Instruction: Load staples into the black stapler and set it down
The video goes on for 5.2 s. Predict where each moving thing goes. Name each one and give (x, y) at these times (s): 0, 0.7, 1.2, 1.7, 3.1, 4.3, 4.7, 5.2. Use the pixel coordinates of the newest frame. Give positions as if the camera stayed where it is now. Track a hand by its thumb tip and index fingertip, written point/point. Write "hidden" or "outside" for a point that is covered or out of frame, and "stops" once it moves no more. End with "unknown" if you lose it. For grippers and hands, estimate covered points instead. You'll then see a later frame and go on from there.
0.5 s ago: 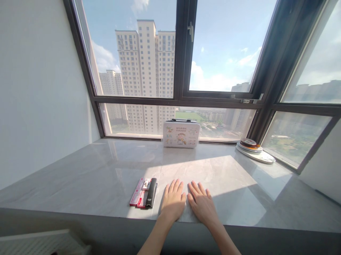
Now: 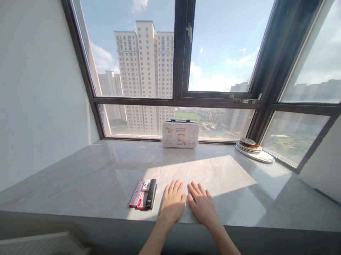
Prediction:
black stapler: (151, 194) (151, 194) (151, 194) (151, 194) (192, 186) stops
right hand: (191, 196)/(189, 185) (191, 196)/(189, 185) (191, 197)/(189, 185) (154, 188)/(161, 176) (215, 184)/(211, 184) (211, 187)/(212, 184) stops

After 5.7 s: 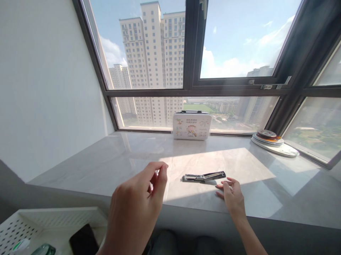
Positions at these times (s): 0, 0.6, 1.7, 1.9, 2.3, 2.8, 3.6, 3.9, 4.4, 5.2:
red staple box: (161, 187) (164, 187) (205, 193) (194, 192) (199, 192) (204, 193) stops
strip of staples: hidden hidden hidden hidden (203, 191) (206, 192) (189, 175) (189, 175) (191, 175) hidden
left hand: (160, 178)/(157, 175) (165, 192)/(161, 187) (194, 197)/(195, 183) (194, 196)/(195, 185) (193, 197)/(195, 186) (197, 190)/(198, 188) (186, 182)/(187, 178) (186, 181)/(187, 176) (187, 176)/(189, 177) (188, 179)/(190, 176)
right hand: (225, 181)/(228, 179) (215, 192)/(215, 198) (213, 189)/(213, 191) (202, 192)/(200, 193) (209, 190)/(207, 190) (213, 194)/(209, 190) (192, 176)/(190, 175) (193, 175)/(191, 176) (196, 175)/(196, 178) (193, 172)/(194, 176)

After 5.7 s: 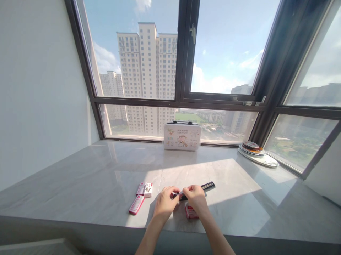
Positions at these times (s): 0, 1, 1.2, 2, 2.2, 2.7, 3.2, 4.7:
black stapler: (193, 192) (191, 196) (187, 194) (206, 197) (204, 201) (194, 203) stops
red staple box: (191, 212) (191, 212) (191, 212) (183, 208) (181, 207) (189, 213) stops
pink staple box: (136, 205) (136, 205) (136, 205) (136, 205) (136, 205) (133, 208) (159, 217) (187, 211)
pink staple box: (141, 189) (141, 189) (141, 189) (141, 189) (141, 189) (141, 189) (141, 189) (185, 203)
right hand: (186, 189)/(187, 195) (199, 187)/(199, 188) (185, 194)/(189, 191) (203, 190)/(204, 192) (204, 195)/(201, 196) (203, 195)/(198, 194) (196, 198)/(195, 196) (195, 198)/(192, 201)

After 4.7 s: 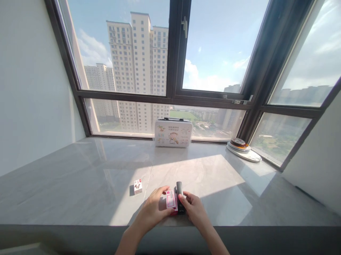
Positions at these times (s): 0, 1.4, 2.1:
black stapler: (180, 198) (186, 195) (245, 197)
red staple box: (174, 211) (181, 209) (239, 206)
pink staple box: (172, 206) (180, 206) (237, 203)
pink staple box: (170, 198) (180, 198) (238, 198)
small white box: (138, 186) (177, 184) (228, 186)
left hand: (171, 211)/(170, 189) (179, 186)/(176, 200) (236, 190)/(231, 199)
right hand: (180, 193)/(178, 196) (184, 213)/(183, 204) (246, 209)/(244, 200)

